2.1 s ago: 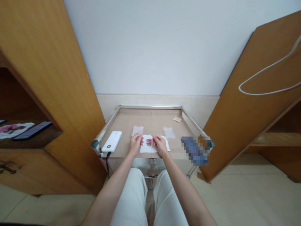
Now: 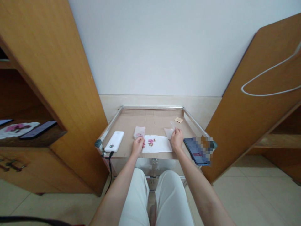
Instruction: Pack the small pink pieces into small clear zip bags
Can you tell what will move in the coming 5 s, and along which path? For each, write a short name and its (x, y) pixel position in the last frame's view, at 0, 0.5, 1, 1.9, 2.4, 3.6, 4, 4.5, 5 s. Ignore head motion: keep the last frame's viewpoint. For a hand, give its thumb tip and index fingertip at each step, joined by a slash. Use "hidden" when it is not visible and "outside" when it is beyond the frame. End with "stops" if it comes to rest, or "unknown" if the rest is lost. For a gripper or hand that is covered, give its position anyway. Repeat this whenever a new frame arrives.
small clear zip bag: (174, 127) (157, 131) (151, 137) (149, 140) stops
right hand: (175, 131)/(174, 128) (155, 136)/(157, 135) (153, 140)/(152, 141) (153, 139)/(152, 140) (151, 140)/(150, 143) stops

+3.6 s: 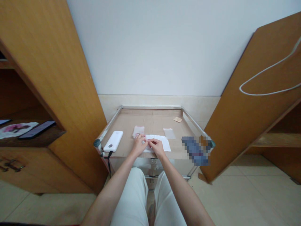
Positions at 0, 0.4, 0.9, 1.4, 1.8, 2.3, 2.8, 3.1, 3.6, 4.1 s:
left hand: (146, 141)/(147, 143) (147, 142)/(146, 144) (147, 141)/(147, 144) (148, 141)/(147, 144) (149, 142)/(150, 141) (147, 150)/(148, 137) (146, 147)/(149, 137) (147, 146)/(149, 139) (147, 140)/(145, 133) (146, 143)/(142, 136)
right hand: (148, 141)/(147, 143) (149, 142)/(148, 142) (149, 142)/(150, 142) (150, 142)/(148, 141) (148, 142)/(146, 141) (146, 143)/(146, 140) (146, 143)/(147, 140) (149, 141)/(149, 141) (154, 140)/(154, 141) (154, 139)/(154, 141)

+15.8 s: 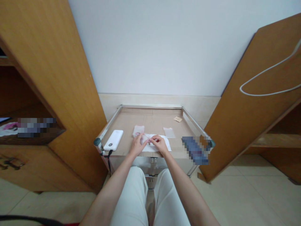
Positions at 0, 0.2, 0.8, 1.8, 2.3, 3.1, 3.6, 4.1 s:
small clear zip bag: (146, 139) (146, 138) (147, 139) (148, 143) (148, 145) stops
left hand: (147, 141)/(145, 134) (149, 140)/(146, 134) (150, 141)/(148, 134) (146, 136)/(146, 138) (145, 137)/(145, 138) (145, 138)/(145, 140) (146, 140)/(146, 141) (148, 140)/(149, 141)

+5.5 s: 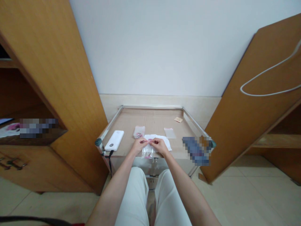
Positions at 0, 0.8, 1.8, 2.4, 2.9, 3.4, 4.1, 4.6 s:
small clear zip bag: (148, 149) (149, 148) (149, 145) (151, 141) (140, 129) (140, 131) stops
bunch of small pink pieces: (149, 156) (149, 155) (149, 152) (144, 142) (140, 135) stops
left hand: (149, 142)/(149, 143) (147, 141)/(147, 142) (145, 139)/(145, 139) (148, 145)/(149, 141) (141, 129)/(139, 125) (140, 132)/(140, 127) (138, 128)/(139, 126) (145, 139)/(145, 141)
right hand: (150, 142)/(149, 143) (152, 140)/(151, 142) (154, 138)/(155, 143) (157, 136)/(155, 139) stops

